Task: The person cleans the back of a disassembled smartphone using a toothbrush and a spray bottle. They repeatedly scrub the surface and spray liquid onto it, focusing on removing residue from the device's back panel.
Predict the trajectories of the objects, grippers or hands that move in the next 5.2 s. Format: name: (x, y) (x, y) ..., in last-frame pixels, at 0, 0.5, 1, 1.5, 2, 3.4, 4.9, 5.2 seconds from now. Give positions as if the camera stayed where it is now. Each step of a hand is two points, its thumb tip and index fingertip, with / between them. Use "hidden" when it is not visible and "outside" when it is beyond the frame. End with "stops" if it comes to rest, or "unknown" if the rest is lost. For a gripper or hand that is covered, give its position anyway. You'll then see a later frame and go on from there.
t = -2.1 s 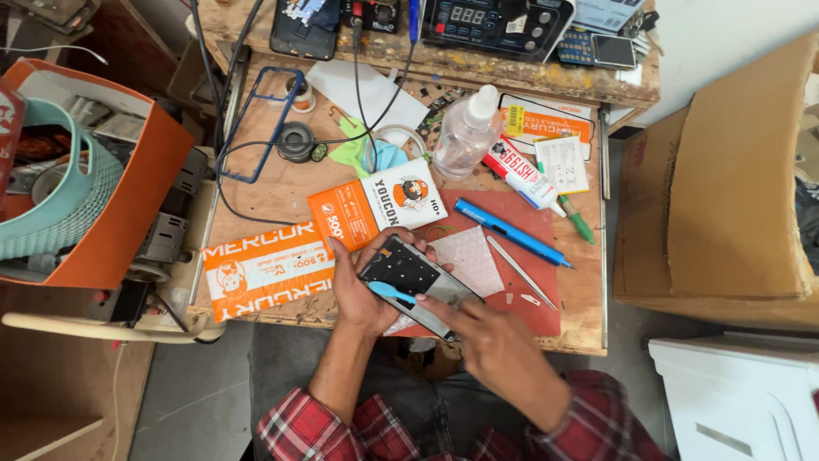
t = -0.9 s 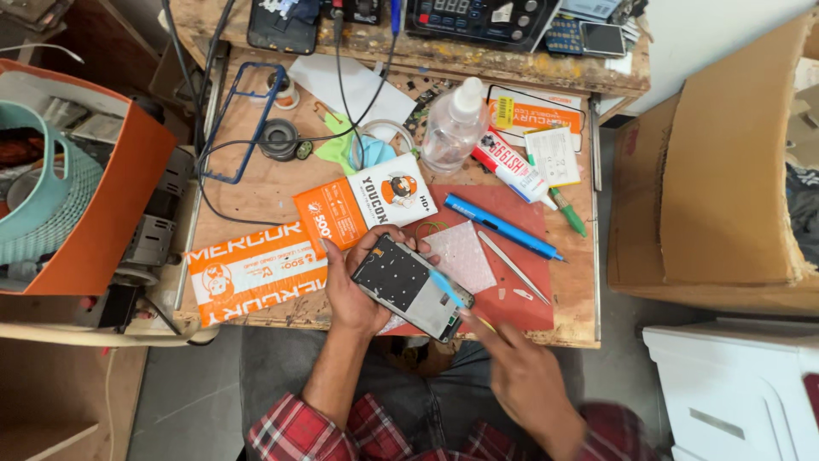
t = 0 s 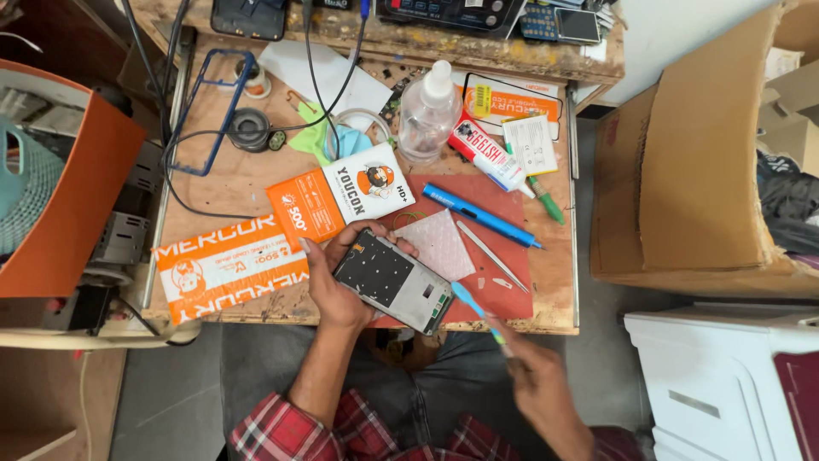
disassembled smartphone: (393, 280) (399, 277) (372, 266) (42, 234) (9, 307) (196, 314) (126, 272) (113, 268)
blue and green toothbrush: (488, 323) (530, 241) (506, 194) stops
clear spray bottle: (427, 114) (427, 114) (427, 114) (408, 229) (342, 355) (337, 337) (352, 388) (378, 377)
left hand: (298, 243)/(376, 236) (299, 245)/(385, 233) (252, 228)/(337, 204) outside/(69, 130) unknown
right hand: (512, 362)/(498, 325) (550, 279)/(541, 237) (473, 167)/(545, 81) (381, 235)/(415, 146) (308, 345)/(307, 252) (307, 330)/(314, 227) (329, 388)/(319, 299) (354, 365)/(349, 278)

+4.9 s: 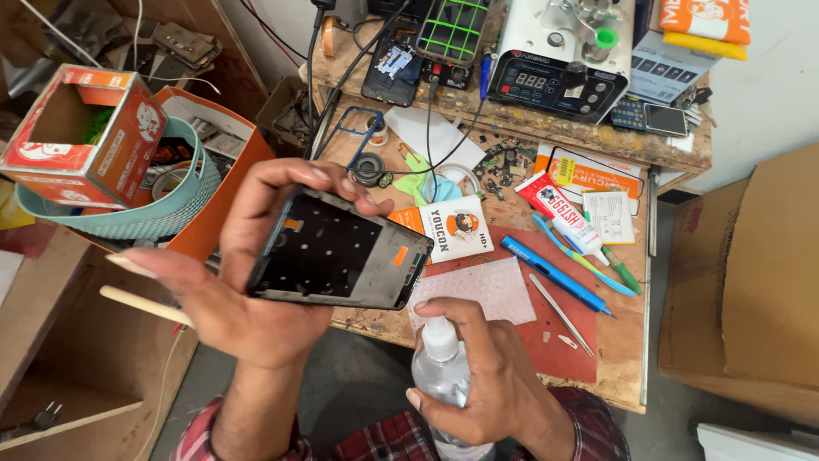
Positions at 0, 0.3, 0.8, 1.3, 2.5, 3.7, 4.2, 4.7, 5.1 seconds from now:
disassembled smartphone: (339, 252) (326, 250) (341, 256) (363, 272) (385, 271) (392, 273) (408, 279) (455, 306) (452, 305)
clear spray bottle: (448, 388) (470, 384) (487, 367) (687, 218) (804, 128) (787, 123) (763, 134) stops
left hand: (105, 255)/(311, 205) (83, 251)/(283, 212) (126, 227)/(295, 195) (236, 225)/(329, 206) (279, 215)/(357, 210) (295, 219)/(364, 215) (322, 221)/(387, 222) (384, 241)/(456, 254) (380, 244)/(457, 253)
right hand: (417, 392)/(427, 311) (439, 378)/(453, 300) (457, 361)/(482, 278) (657, 227)/(773, 181) (789, 129)/outside (724, 170)/(758, 134) (661, 264)/(663, 251) (581, 288)/(589, 277) (602, 285)/(603, 271)

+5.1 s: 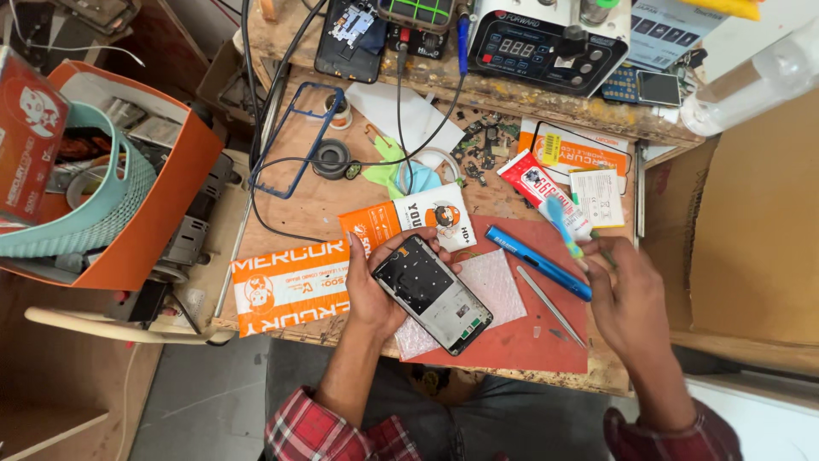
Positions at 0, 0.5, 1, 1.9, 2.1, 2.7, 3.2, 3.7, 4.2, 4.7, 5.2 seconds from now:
disassembled smartphone: (431, 295) (429, 299) (433, 303) (442, 308) stops
blue and green toothbrush: (575, 251) (443, 277) (448, 284) (496, 332) (523, 364) (526, 375) (521, 387) (491, 411) (507, 386) (477, 375) (495, 392)
left hand: (344, 231)/(433, 235) (349, 238)/(435, 239) (355, 245)/(438, 242) (358, 252)/(438, 249) (362, 249)/(436, 247) (360, 250)/(436, 251) (361, 248)/(437, 249) (362, 247)/(438, 249) (360, 248)/(432, 246) (362, 247)/(444, 251) (354, 249)/(440, 250)
right hand: (591, 259)/(592, 244) (482, 299)/(454, 266) (493, 306)/(462, 272) (530, 367)/(507, 325) (556, 394)/(529, 350) (560, 412)/(531, 362) (536, 418)/(524, 389) (515, 431)/(502, 397) (518, 414)/(511, 379) (495, 398)/(475, 357) (517, 415)/(492, 374)

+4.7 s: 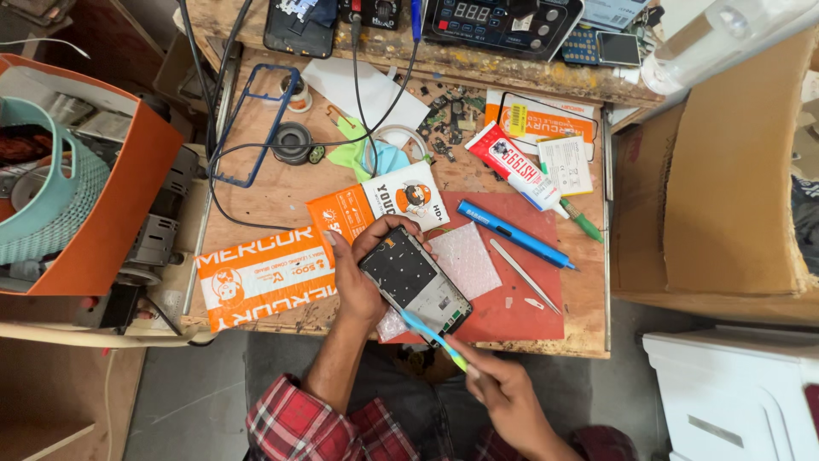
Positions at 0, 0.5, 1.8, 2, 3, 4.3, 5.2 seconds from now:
disassembled smartphone: (415, 283) (411, 285) (410, 284) (409, 286) (411, 286) (407, 290) (401, 294)
blue and green toothbrush: (453, 353) (472, 369) (466, 361) (441, 343) (448, 329) (455, 346) (406, 288)
left hand: (323, 233)/(410, 232) (316, 235)/(407, 231) (317, 237)/(405, 234) (315, 236)/(401, 233) (318, 235)/(402, 232) (309, 244)/(405, 238) (310, 252)/(408, 239)
right hand: (473, 375)/(452, 337) (495, 389)/(469, 352) (490, 376)/(460, 340) (482, 373)/(447, 331) (481, 356)/(453, 321) (481, 359)/(447, 325) (452, 305)/(416, 268)

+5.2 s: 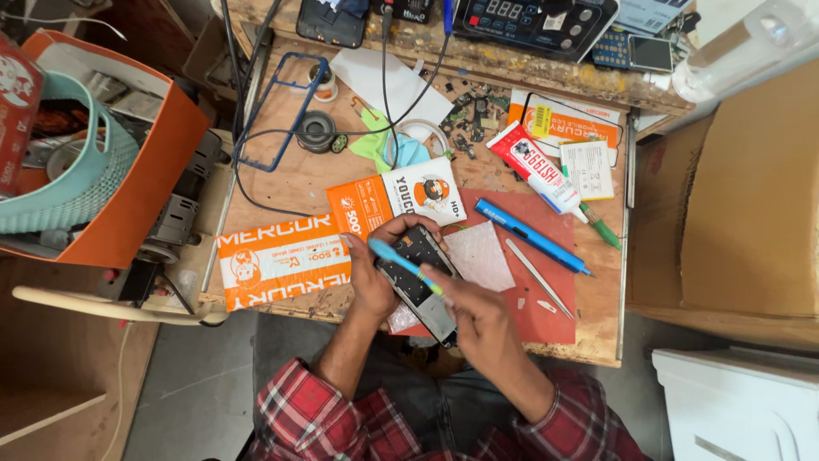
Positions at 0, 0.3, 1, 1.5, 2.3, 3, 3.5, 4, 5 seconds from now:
blue and green toothbrush: (426, 280) (432, 267) (425, 270) (446, 272) (426, 304) (437, 281) (472, 309) (444, 302) (449, 335)
right hand: (471, 300)/(438, 261) (472, 295)/(439, 257) (471, 304)/(437, 263) (469, 293)/(452, 256) (447, 328)/(429, 293) (475, 312)/(453, 275) (498, 336)/(477, 298) (475, 332)/(454, 297) (488, 356)/(455, 323)

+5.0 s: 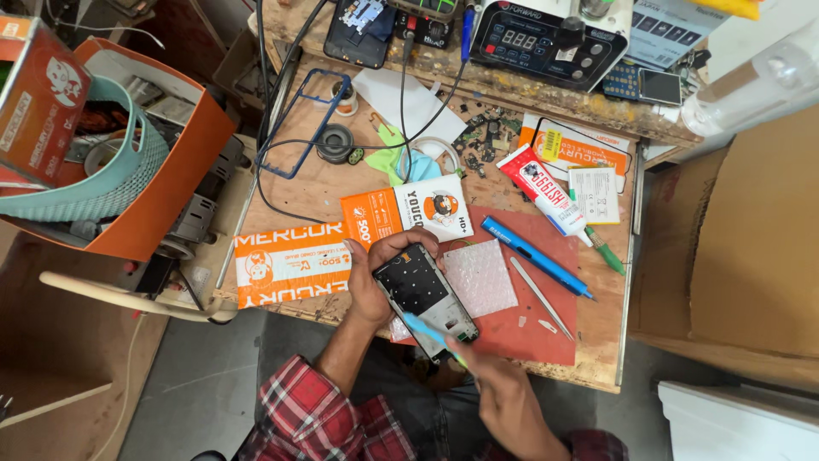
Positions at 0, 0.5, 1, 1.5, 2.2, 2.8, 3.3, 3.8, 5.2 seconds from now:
disassembled smartphone: (425, 301) (425, 300) (424, 302) (425, 302) (442, 299) (437, 278) (424, 289) (413, 312) (474, 307)
blue and green toothbrush: (453, 351) (434, 335) (441, 350) (437, 342) (608, 268) (595, 278) stops
left hand: (338, 243)/(433, 252) (339, 241)/(429, 251) (337, 245)/(428, 254) (339, 249)/(430, 257) (396, 245)/(445, 248) (355, 226)/(425, 226) (300, 237)/(372, 225) (266, 269)/(335, 247) (475, 303)/(475, 253)
right hand: (490, 375)/(459, 339) (478, 375)/(447, 333) (474, 376)/(442, 332) (469, 373)/(438, 326) (618, 315)/(609, 278) (555, 334)/(551, 319) (547, 323)/(552, 328) (562, 332)/(563, 322) (513, 280)/(508, 261)

